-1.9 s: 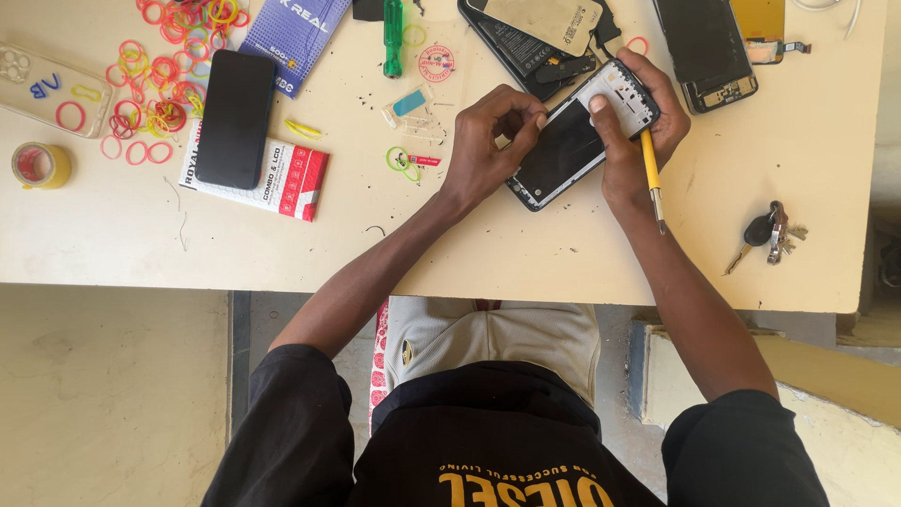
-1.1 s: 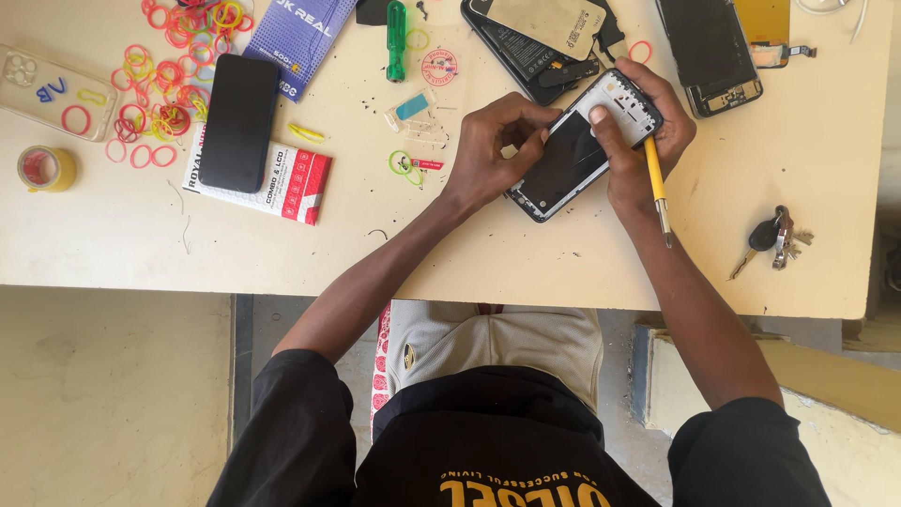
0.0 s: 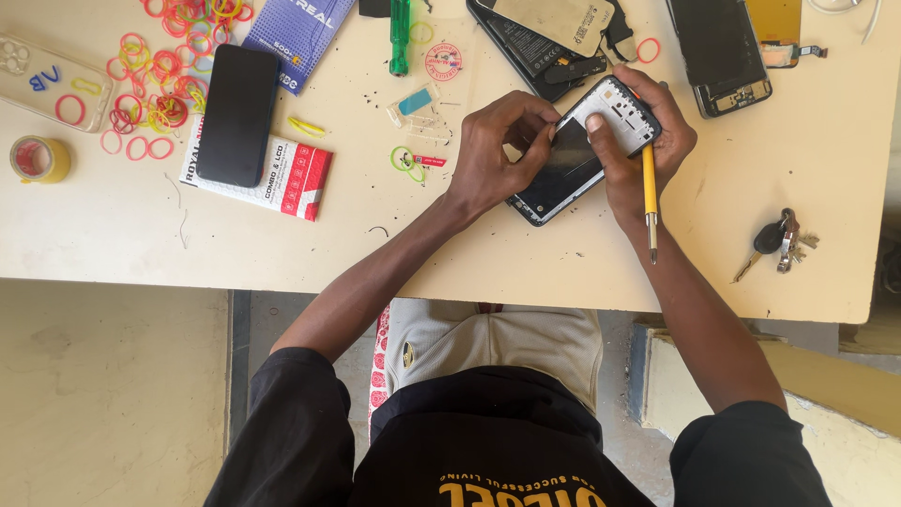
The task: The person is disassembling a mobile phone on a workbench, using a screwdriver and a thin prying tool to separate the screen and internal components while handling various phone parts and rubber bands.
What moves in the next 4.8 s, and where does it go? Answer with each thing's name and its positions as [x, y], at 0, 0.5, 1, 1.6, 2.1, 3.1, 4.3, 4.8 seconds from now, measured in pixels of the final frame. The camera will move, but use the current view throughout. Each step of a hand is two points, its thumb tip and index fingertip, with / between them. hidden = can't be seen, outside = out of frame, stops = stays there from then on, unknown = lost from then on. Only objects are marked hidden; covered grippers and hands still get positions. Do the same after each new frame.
black phone frame with silver inner plate: [581, 151] [578, 155] [575, 154] [573, 155] [569, 159] [567, 165] [565, 163] [575, 159]
yellow-handled screwdriver: [650, 197] [647, 202] [638, 200] [636, 202] [629, 208] [629, 212] [629, 211] [641, 208]
left hand: [549, 131]/[551, 117] [555, 127]/[546, 118] [559, 120]/[548, 118] [554, 123]/[546, 121] [556, 121]/[539, 128] [556, 124]/[540, 132] [556, 120]/[538, 137] [555, 128]/[552, 118]
right hand: [589, 118]/[618, 72] [582, 123]/[609, 76] [578, 120]/[605, 73] [576, 122]/[606, 76] [571, 129]/[595, 83] [572, 138]/[596, 90] [573, 134]/[597, 86] [579, 129]/[605, 81]

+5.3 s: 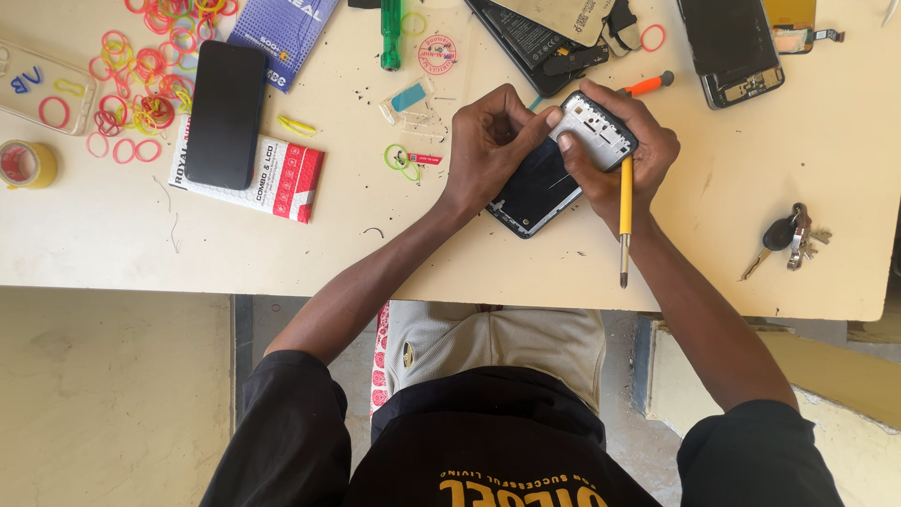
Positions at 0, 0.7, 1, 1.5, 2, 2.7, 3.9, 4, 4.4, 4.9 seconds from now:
black phone frame with silver inner plate: [562, 165] [567, 160] [561, 168] [551, 177] [563, 168] [566, 166] [563, 172] [564, 170] [579, 159] [571, 164]
yellow-handled screwdriver: [625, 214] [636, 205] [634, 211] [622, 221] [636, 213] [635, 212] [630, 215] [631, 213] [649, 202] [649, 206]
left hand: [553, 117]/[530, 134] [549, 125]/[551, 113] [551, 120]/[541, 126] [553, 118]/[523, 139] [545, 128]/[542, 123] [557, 123]/[551, 112] [556, 137]/[547, 123] [553, 137]/[546, 126] [563, 145]/[553, 138] [563, 143]/[554, 102]
right hand: [564, 138]/[588, 87] [571, 129]/[591, 77] [565, 138]/[583, 87] [555, 152]/[574, 100] [566, 141]/[586, 88] [569, 138]/[588, 88] [563, 143]/[580, 91] [563, 142]/[583, 90] [578, 124]/[604, 76] [574, 131]/[598, 77]

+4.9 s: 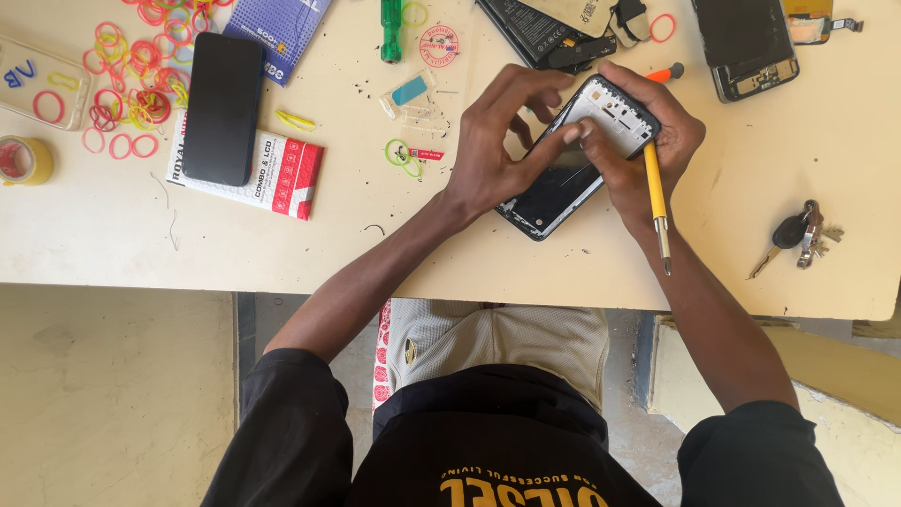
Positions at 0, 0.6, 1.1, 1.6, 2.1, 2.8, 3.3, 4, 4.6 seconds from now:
black phone frame with silver inner plate: [577, 158] [576, 157] [563, 166] [552, 177] [560, 167] [562, 166] [562, 167] [577, 147] [572, 153]
yellow-handled screwdriver: [657, 201] [649, 201] [638, 210] [633, 212] [635, 209] [636, 211] [635, 212] [682, 180] [694, 151]
left hand: [569, 136]/[560, 93] [557, 121]/[559, 104] [558, 114]/[552, 105] [554, 107]/[546, 102] [552, 110]/[550, 98] [558, 110]/[557, 97] [556, 116]/[556, 96] [565, 113]/[574, 90] [568, 124]/[578, 108]
right hand: [580, 123]/[607, 67] [577, 125]/[600, 70] [563, 136]/[583, 84] [555, 145]/[567, 93] [560, 137]/[577, 85] [564, 134]/[583, 85] [565, 134]/[585, 85] [596, 109]/[624, 61] [606, 101]/[625, 79]

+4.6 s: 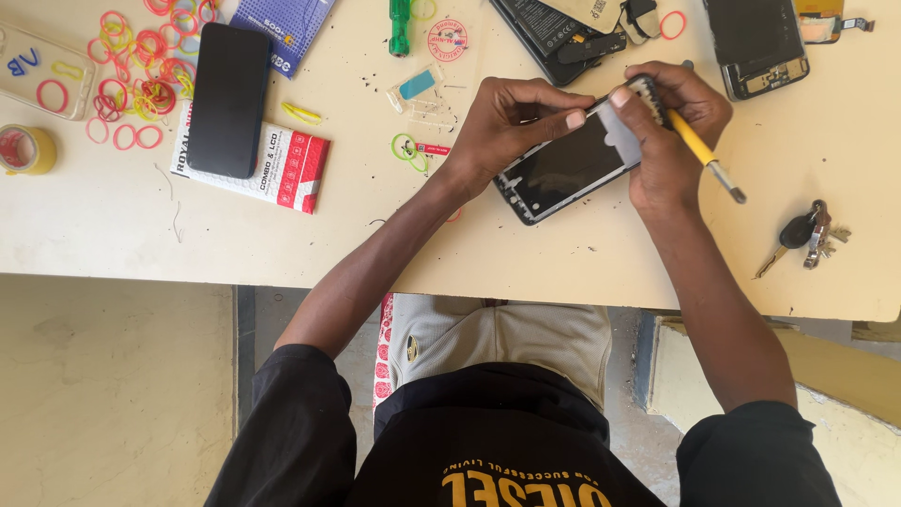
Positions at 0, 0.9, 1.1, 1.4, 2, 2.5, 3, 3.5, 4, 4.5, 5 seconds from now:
black phone frame with silver inner plate: [580, 151] [643, 105] [644, 104] [646, 106] [644, 103] [650, 103] [645, 101] [642, 106] [637, 104] [623, 120] [608, 127]
yellow-handled screwdriver: [703, 151] [766, 152] [771, 154] [776, 153] [774, 152] [784, 156] [770, 160] [765, 163] [763, 162] [748, 165] [731, 167]
left hand: [576, 122]/[587, 106] [551, 87]/[558, 68] [553, 94]/[559, 71] [555, 99]/[563, 72] [551, 93]/[560, 70] [559, 112]/[564, 70] [556, 106]/[561, 66] [546, 94]/[550, 77] [546, 83]/[548, 83] [556, 101]/[560, 100] [561, 111]/[567, 97]
right hand: [615, 100]/[634, 77] [715, 59]/[731, 54] [720, 58]/[733, 53] [723, 59]/[735, 53] [720, 58]/[733, 52] [728, 56]/[742, 49] [723, 60]/[740, 53] [712, 64]/[732, 56] [709, 62]/[729, 53] [683, 70]/[706, 59] [658, 80]/[686, 65]

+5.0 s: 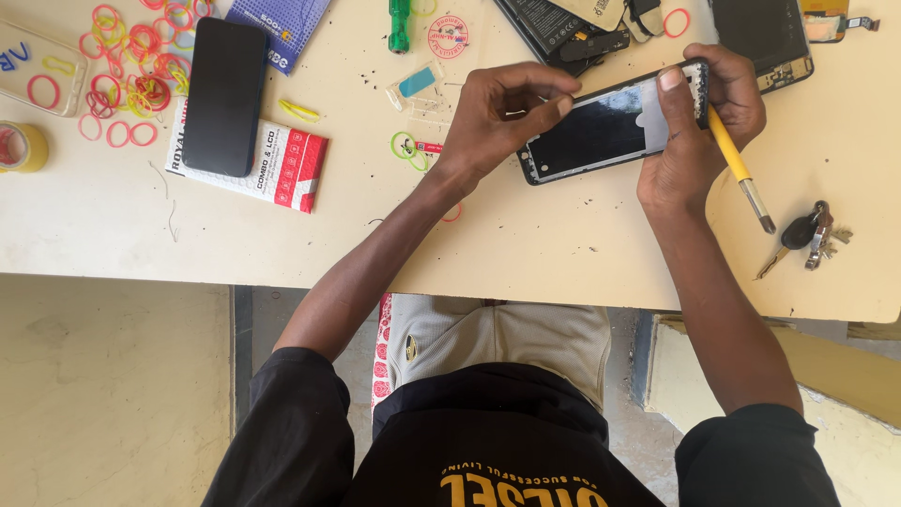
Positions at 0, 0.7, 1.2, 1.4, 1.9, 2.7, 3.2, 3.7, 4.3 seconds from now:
black phone frame with silver inner plate: [612, 124] [587, 144] [590, 148] [591, 148] [597, 145] [590, 150] [588, 151] [596, 146] [600, 146]
yellow-handled screwdriver: [738, 165] [698, 173] [701, 176] [695, 178] [705, 173] [688, 187] [688, 187] [698, 181] [703, 178]
left hand: [564, 107]/[570, 94] [575, 122]/[575, 113] [575, 122]/[578, 112] [578, 122]/[566, 122] [569, 121]/[576, 111] [587, 121]/[570, 121] [587, 118]/[560, 126] [568, 128]/[567, 121] [571, 131]/[567, 122]
right hand: [663, 75]/[692, 60] [618, 101]/[648, 76] [618, 101]/[647, 83] [617, 103]/[643, 89] [627, 90]/[661, 73] [620, 106]/[649, 96] [616, 108]/[645, 98] [626, 102]/[656, 90] [628, 102]/[662, 86]

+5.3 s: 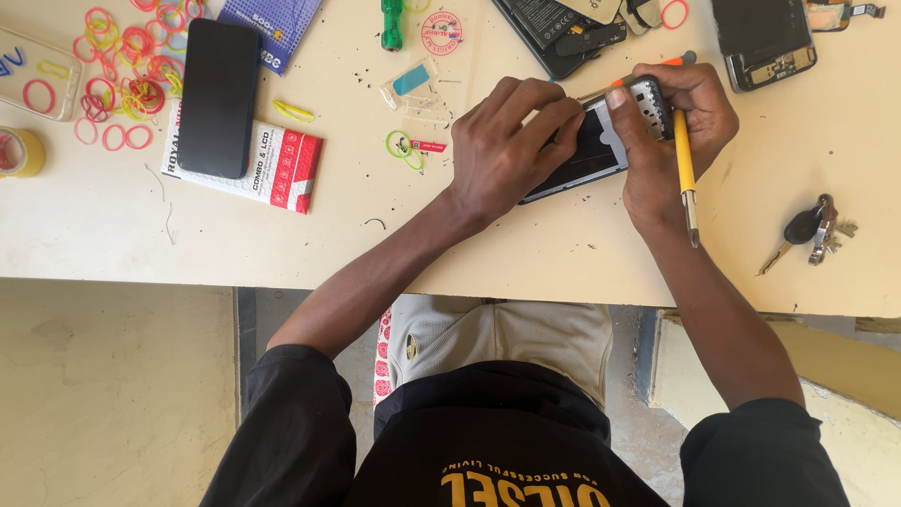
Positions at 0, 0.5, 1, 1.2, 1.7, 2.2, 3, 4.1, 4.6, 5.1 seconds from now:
black phone frame with silver inner plate: [590, 142] [606, 131] [590, 138] [584, 138] [570, 145] [554, 158] [552, 160] [567, 157] [553, 163] [561, 158]
yellow-handled screwdriver: [686, 173] [714, 160] [703, 160] [698, 162] [688, 174] [661, 193] [647, 203] [670, 182] [656, 197] [661, 197]
left hand: [576, 116]/[573, 105] [574, 138]/[571, 134] [582, 122]/[583, 96] [573, 106]/[579, 81] [557, 89]/[568, 47] [556, 81]/[563, 64] [556, 85]/[562, 72] [558, 97]/[569, 71] [558, 86]/[557, 81] [558, 98]/[568, 79]
right hand: [614, 96]/[641, 83] [634, 81]/[662, 74] [617, 90]/[642, 64] [611, 87]/[633, 52] [605, 102]/[612, 76] [584, 117]/[593, 92] [580, 124]/[595, 100] [595, 111]/[603, 86] [584, 124]/[594, 99] [593, 118]/[607, 97]

